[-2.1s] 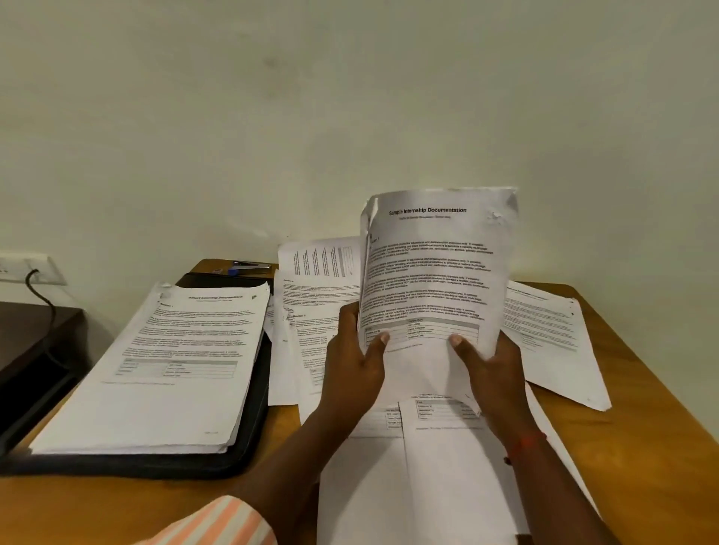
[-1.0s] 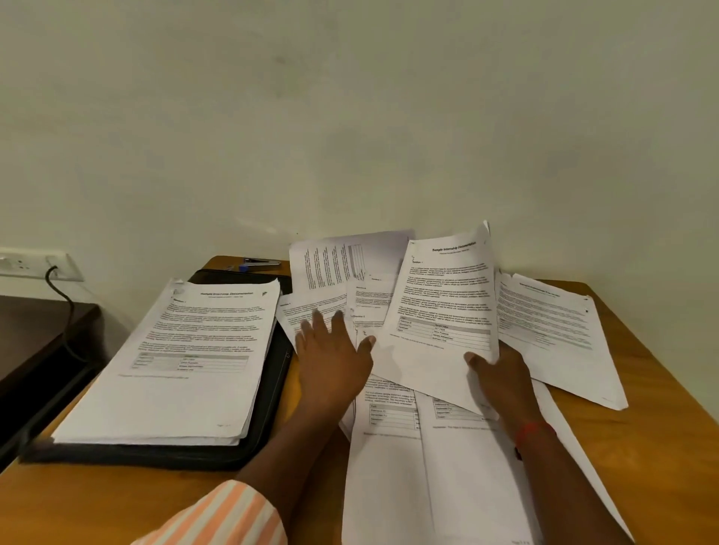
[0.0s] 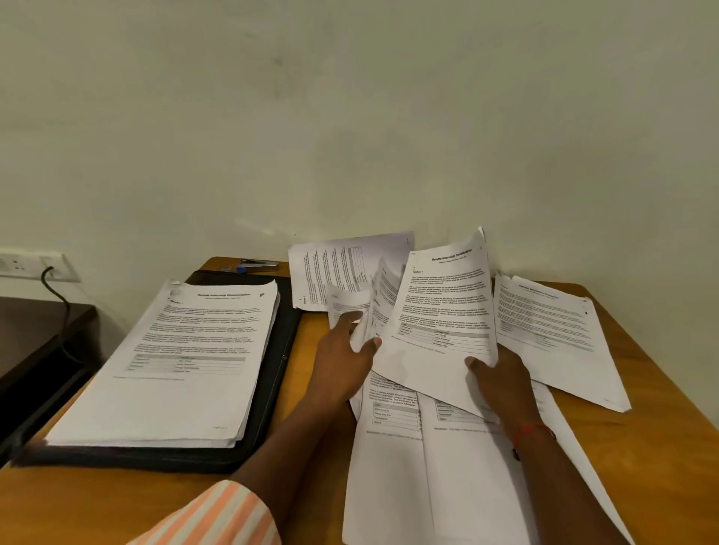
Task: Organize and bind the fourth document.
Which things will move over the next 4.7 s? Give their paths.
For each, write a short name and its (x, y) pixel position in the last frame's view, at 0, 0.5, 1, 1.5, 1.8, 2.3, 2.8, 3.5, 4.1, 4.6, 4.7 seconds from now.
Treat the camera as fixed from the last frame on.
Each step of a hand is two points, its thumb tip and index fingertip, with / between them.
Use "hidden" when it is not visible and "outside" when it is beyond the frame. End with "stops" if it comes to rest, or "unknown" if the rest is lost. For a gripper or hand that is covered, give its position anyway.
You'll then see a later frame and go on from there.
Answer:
stack of printed pages with title sheet: (440, 323) (436, 322) (435, 323) (435, 325) (434, 324) (497, 290) (532, 258) (424, 365) (412, 370) (409, 338) (405, 341)
loose printed sheet: (346, 270) (349, 269) (351, 262) (333, 234) (371, 226) (396, 377) (396, 392) (341, 398) (343, 398) hidden hidden
left hand: (374, 338)/(364, 317) (344, 315)/(333, 299) (346, 301)/(326, 281) (331, 265)/(312, 259) (307, 244)/(315, 235) (320, 294)/(321, 293) (327, 309)/(329, 309) (333, 317)/(320, 301) (326, 299)/(334, 309) (346, 294)/(341, 281) (343, 284)/(343, 275)
right hand: (470, 359)/(472, 347) (468, 359)/(471, 345) (467, 358)/(470, 345) (468, 359)/(470, 345) (468, 358)/(469, 344) (496, 339)/(506, 327) (504, 323)/(522, 305) (463, 377)/(457, 357) (449, 376)/(448, 355) (448, 345)/(464, 322) (439, 348)/(453, 318)

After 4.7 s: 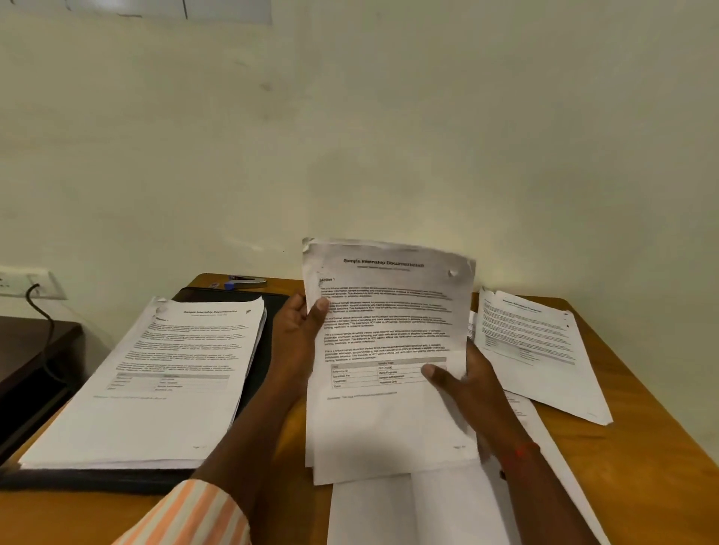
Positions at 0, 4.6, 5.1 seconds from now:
stack of printed pages with title sheet: (388, 357) (321, 305) (354, 336)
loose printed sheet: hidden (393, 253) (428, 302)
left hand: (326, 301)/(326, 293) (317, 338)/(319, 335) unknown
right hand: (421, 365)/(435, 334) (415, 221)/(407, 219) (451, 206)/(450, 216)

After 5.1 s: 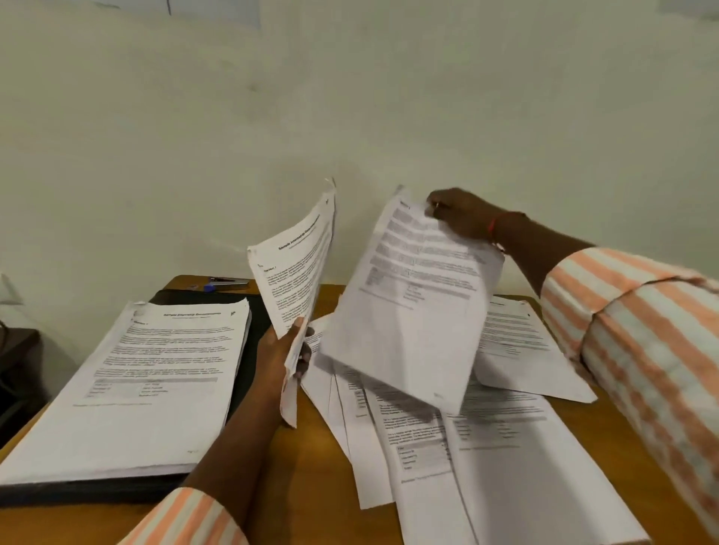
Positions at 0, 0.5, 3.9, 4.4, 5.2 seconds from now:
stack of printed pages with title sheet: (343, 335) (379, 367) (342, 300) (235, 274) (325, 291)
loose printed sheet: (413, 301) (366, 486) hidden hidden hidden
loose printed sheet: hidden hidden (339, 423) (324, 288) (404, 312)
right hand: (435, 210)/(434, 220) (419, 308)/(420, 320) (343, 392)/(336, 362) (403, 334)/(415, 316) (411, 341)/(417, 326)

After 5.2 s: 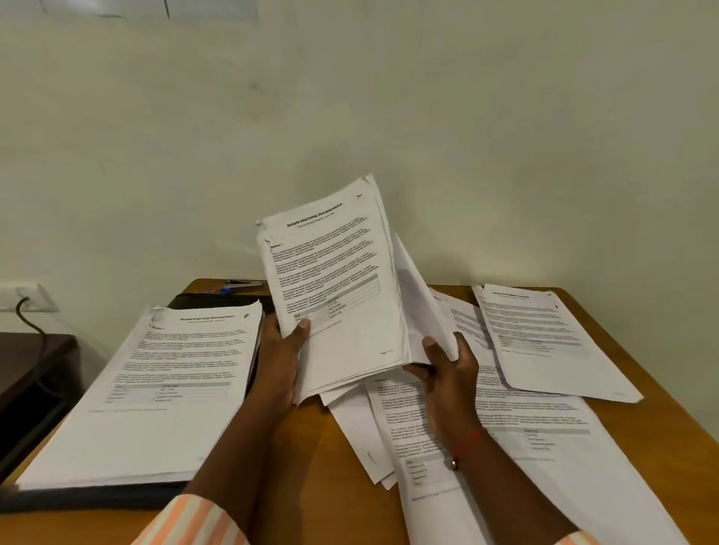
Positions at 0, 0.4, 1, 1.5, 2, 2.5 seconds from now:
stack of printed pages with title sheet: (335, 290) (357, 311) (386, 323) (382, 307) (379, 315) (388, 313)
loose printed sheet: (418, 309) (432, 358) (304, 262) (281, 241) hidden hidden
left hand: (309, 321)/(298, 304) (318, 326)/(309, 307) (318, 321)/(306, 298) (312, 303)/(301, 282) (315, 306)/(309, 289) (320, 310)/(309, 305)
right hand: (426, 340)/(432, 324) (437, 325)/(427, 329) (421, 343)/(429, 319) (427, 327)/(440, 299) (423, 336)/(432, 307) (418, 336)/(432, 315)

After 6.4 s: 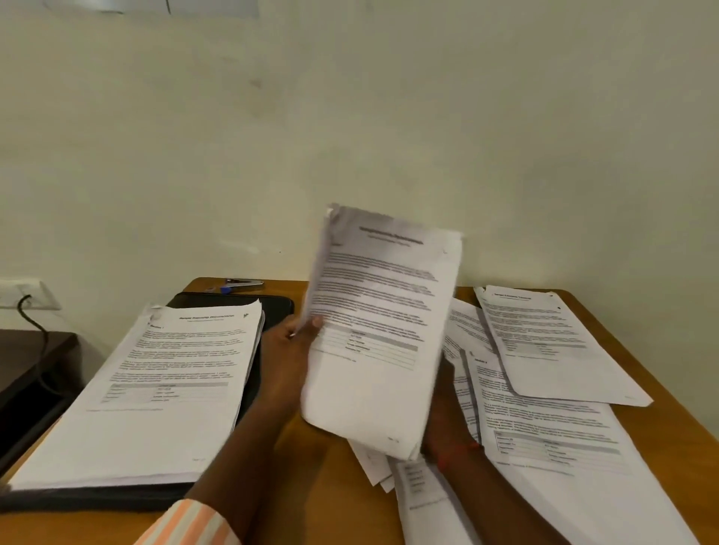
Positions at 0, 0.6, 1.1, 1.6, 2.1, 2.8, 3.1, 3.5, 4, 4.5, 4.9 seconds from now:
stack of printed pages with title sheet: (379, 328) hidden hidden (297, 290) (359, 300) (380, 382) (383, 415) (373, 406) (364, 403) (373, 382) (370, 416)
loose printed sheet: hidden (367, 283) (391, 303) (388, 305) hidden hidden hidden hidden hidden hidden hidden
right hand: (404, 360)/(411, 345) (428, 331)/(425, 331) (452, 347)/(444, 340) (444, 346)/(435, 336) (438, 316)/(422, 328) (440, 378)/(444, 350) (444, 402)/(448, 370) (420, 426)/(431, 392) (407, 464)/(418, 437) (399, 472)/(411, 440) (431, 398)/(428, 372)

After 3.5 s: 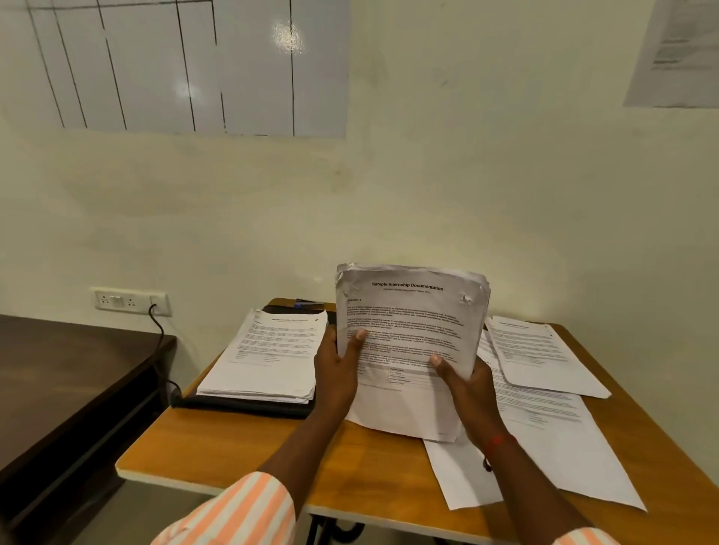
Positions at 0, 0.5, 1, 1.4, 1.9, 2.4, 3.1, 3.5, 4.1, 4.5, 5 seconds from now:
stack of printed pages with title sheet: (409, 348) (404, 348) (408, 344) (405, 368) (393, 351) (395, 365) (396, 366) (401, 369) (396, 368) (399, 365) (388, 373)
left hand: (360, 330)/(353, 324) (361, 362)/(355, 350) (368, 385)/(358, 368) (370, 401)/(359, 381) (347, 322)/(345, 318) (349, 338)/(342, 327) (342, 283)/(349, 292) (345, 282)/(353, 295) (349, 343)/(345, 333) (355, 388)/(347, 375) (348, 358)/(353, 358)
right hand: (434, 360)/(442, 348) (426, 385)/(433, 373) (422, 397)/(430, 381) (442, 354)/(441, 341) (431, 358)/(435, 338) (432, 359)/(436, 345) (436, 361)/(439, 346) (463, 290)/(466, 320) (436, 342)/(439, 331) (416, 412)/(424, 391) (415, 407)/(424, 388)

